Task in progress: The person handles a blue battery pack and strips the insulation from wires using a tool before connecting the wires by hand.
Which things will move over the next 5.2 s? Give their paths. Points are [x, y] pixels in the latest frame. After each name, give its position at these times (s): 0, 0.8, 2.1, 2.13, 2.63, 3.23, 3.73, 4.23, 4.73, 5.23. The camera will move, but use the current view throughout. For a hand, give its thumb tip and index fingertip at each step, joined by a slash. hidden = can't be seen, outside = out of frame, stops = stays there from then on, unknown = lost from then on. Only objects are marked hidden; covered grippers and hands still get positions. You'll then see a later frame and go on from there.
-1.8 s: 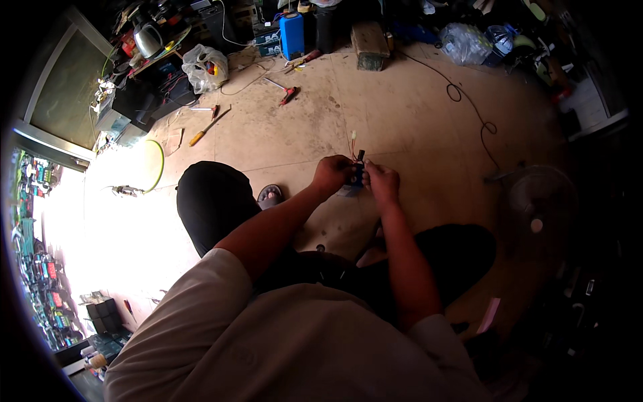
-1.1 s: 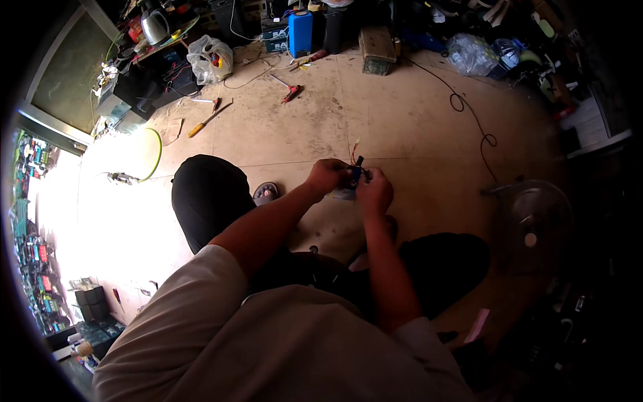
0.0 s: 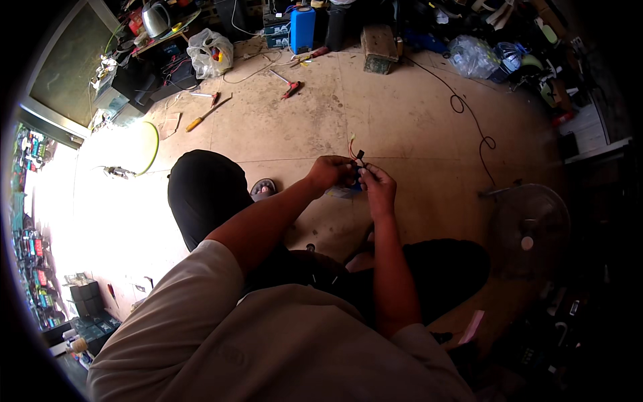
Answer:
left hand: [350, 167]/[355, 165] [349, 167]/[354, 164] [337, 166]/[339, 160] [334, 164]/[335, 159] [331, 159]/[330, 157] [332, 157]/[330, 157] [328, 157]/[327, 158] [325, 160]/[322, 162] [303, 159]/[298, 162] [294, 158]/[294, 165]
right hand: [364, 170]/[362, 165] [364, 173]/[364, 166] [370, 178]/[371, 173] [370, 178]/[371, 174] [370, 178]/[372, 173] [368, 177]/[367, 175] [385, 166]/[392, 164] [531, 210]/[537, 209] [493, 205]/[499, 216] [493, 193]/[502, 211]

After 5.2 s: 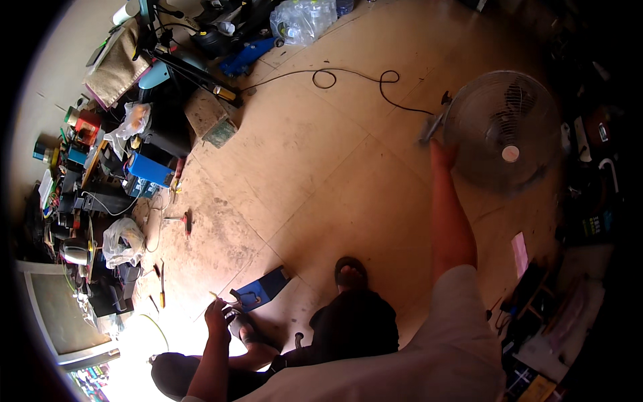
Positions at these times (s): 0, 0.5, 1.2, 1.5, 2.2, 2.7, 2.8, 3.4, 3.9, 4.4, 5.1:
blue battery pack with yellow label: [259, 290] [259, 290] [259, 290] [259, 290] [259, 290] [262, 287] [263, 287] [258, 284] [248, 286] [202, 285] [143, 249]
metal floor fan: [504, 133] [483, 113] [472, 95] stops
left hand: [219, 300]/[224, 303] [218, 299]/[221, 299] [232, 298]/[233, 297] [232, 305]/[228, 299] [286, 342]/[276, 329] [315, 355]/[313, 347] [316, 362]/[315, 353] outside/[156, 401] [262, 368]/[264, 365] [214, 322]/[211, 320] [210, 314]/[208, 312]
right hand: [430, 136]/[457, 140] [403, 108]/[429, 106] [360, 248]/[366, 244] [369, 221]/[370, 215] [270, 300]/[252, 259] [269, 284]/[265, 251] [274, 287]/[266, 255] [271, 279]/[260, 252] [262, 277]/[252, 258] [215, 278]/[206, 265] [154, 250]/[150, 236]

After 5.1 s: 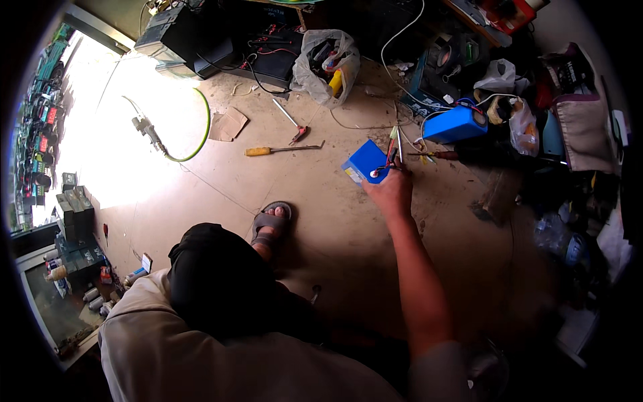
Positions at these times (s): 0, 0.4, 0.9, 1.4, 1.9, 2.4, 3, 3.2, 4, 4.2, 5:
yellow-handled screwdriver: [279, 150] [279, 150] [279, 150] [279, 150] [279, 150] [279, 150] [287, 147] [269, 142] [278, 180] [287, 194] [253, 181]
small red T-handle wrench: [294, 127] [294, 127] [294, 127] [294, 127] [294, 127] [294, 127] [285, 132] [285, 136] [284, 156] [277, 154] [249, 148]
red T-handle wrench: [400, 151] [400, 151] [400, 151] [400, 151] [400, 151] [399, 151] [426, 195] [434, 208] [377, 247] [333, 254] [272, 183]
red-handled screwdriver: [440, 155] [440, 155] [440, 155] [440, 155] [440, 155] [440, 155] [440, 156] [434, 171] [398, 226] [344, 231] [273, 142]
left hand: [280, 232]/[277, 222] [243, 252]/[242, 241] [222, 277]/[222, 265] [223, 266]/[221, 252] [226, 202]/[228, 184] [285, 154]/[300, 129] [283, 146]/[284, 124] [258, 140]/[260, 136] [291, 161]/[294, 164] [300, 180]/[304, 185] [257, 154]/[278, 156]
right hand: [368, 180]/[384, 163] [373, 178]/[388, 168] [369, 177]/[391, 160] [368, 175]/[383, 160] [385, 199]/[407, 173] [394, 165]/[400, 159] [441, 165]/[440, 156] [439, 184]/[442, 180] [390, 222]/[389, 228] [333, 234]/[333, 240] [277, 111]/[281, 108]

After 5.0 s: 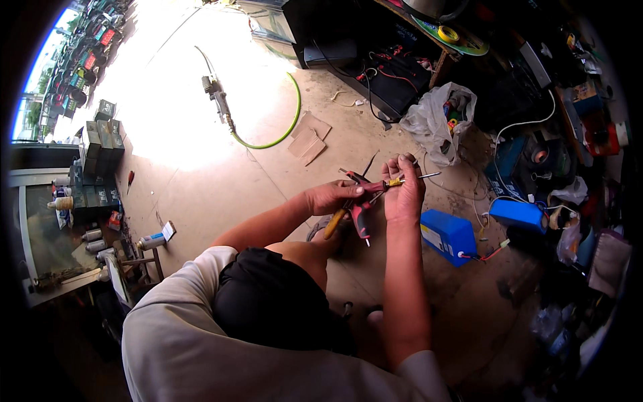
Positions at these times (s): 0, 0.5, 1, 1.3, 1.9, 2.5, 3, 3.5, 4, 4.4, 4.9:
yellow-handled screwdriver: [343, 211] [302, 149] [256, 161] stops
red T-handle wrench: [360, 219] [315, 156] [310, 142] stops
red-handled screwdriver: [384, 185] [324, 127] stops
thin white wire lead: [485, 217] [485, 217] hidden hidden hidden [506, 187] [480, 188] [487, 202] [487, 205] [488, 203] [473, 213]
left hand: [363, 189]/[375, 195] [319, 137]/[313, 136] [316, 168]/[330, 176] [257, 204]/[261, 200] [178, 308]/[180, 309] [156, 171]/[159, 144] [477, 244]/[480, 231] [469, 247]/[468, 245] [467, 247]/[468, 249] [464, 247]/[468, 246] [465, 241]/[464, 240]
right hand: [404, 158]/[407, 155] [404, 171]/[405, 164] [334, 192]/[340, 168] [342, 197]/[340, 169] [454, 286]/[460, 256] [527, 269]/[532, 254] [486, 245]/[490, 239] [489, 245]/[485, 247] [484, 251]/[483, 251] [487, 252]/[484, 250] [478, 257]/[479, 248]

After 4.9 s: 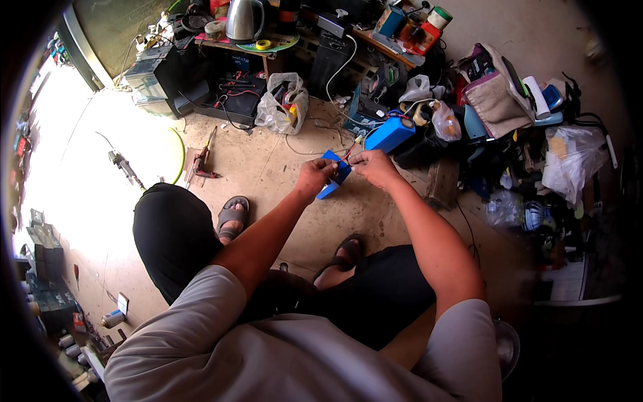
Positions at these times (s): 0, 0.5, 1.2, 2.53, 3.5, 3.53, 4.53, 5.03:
blue battery pack with yellow label: [335, 174] [335, 174] [334, 176] [319, 175] [316, 180] stops

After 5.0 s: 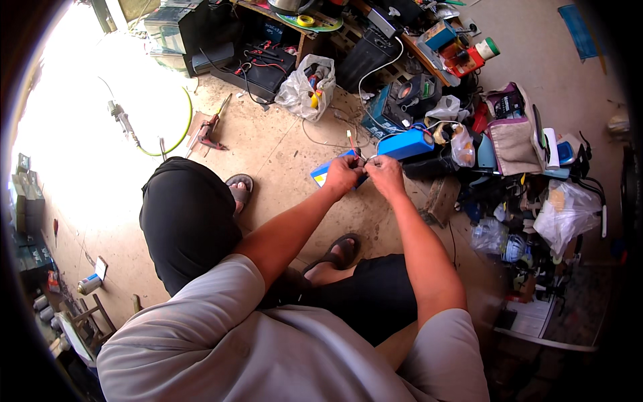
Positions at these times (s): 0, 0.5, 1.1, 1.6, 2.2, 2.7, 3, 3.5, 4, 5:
blue battery pack with yellow label: [325, 173] [324, 174] [325, 173] [324, 173] [324, 173] [323, 173] [323, 173] [324, 173] [323, 172] [339, 182]

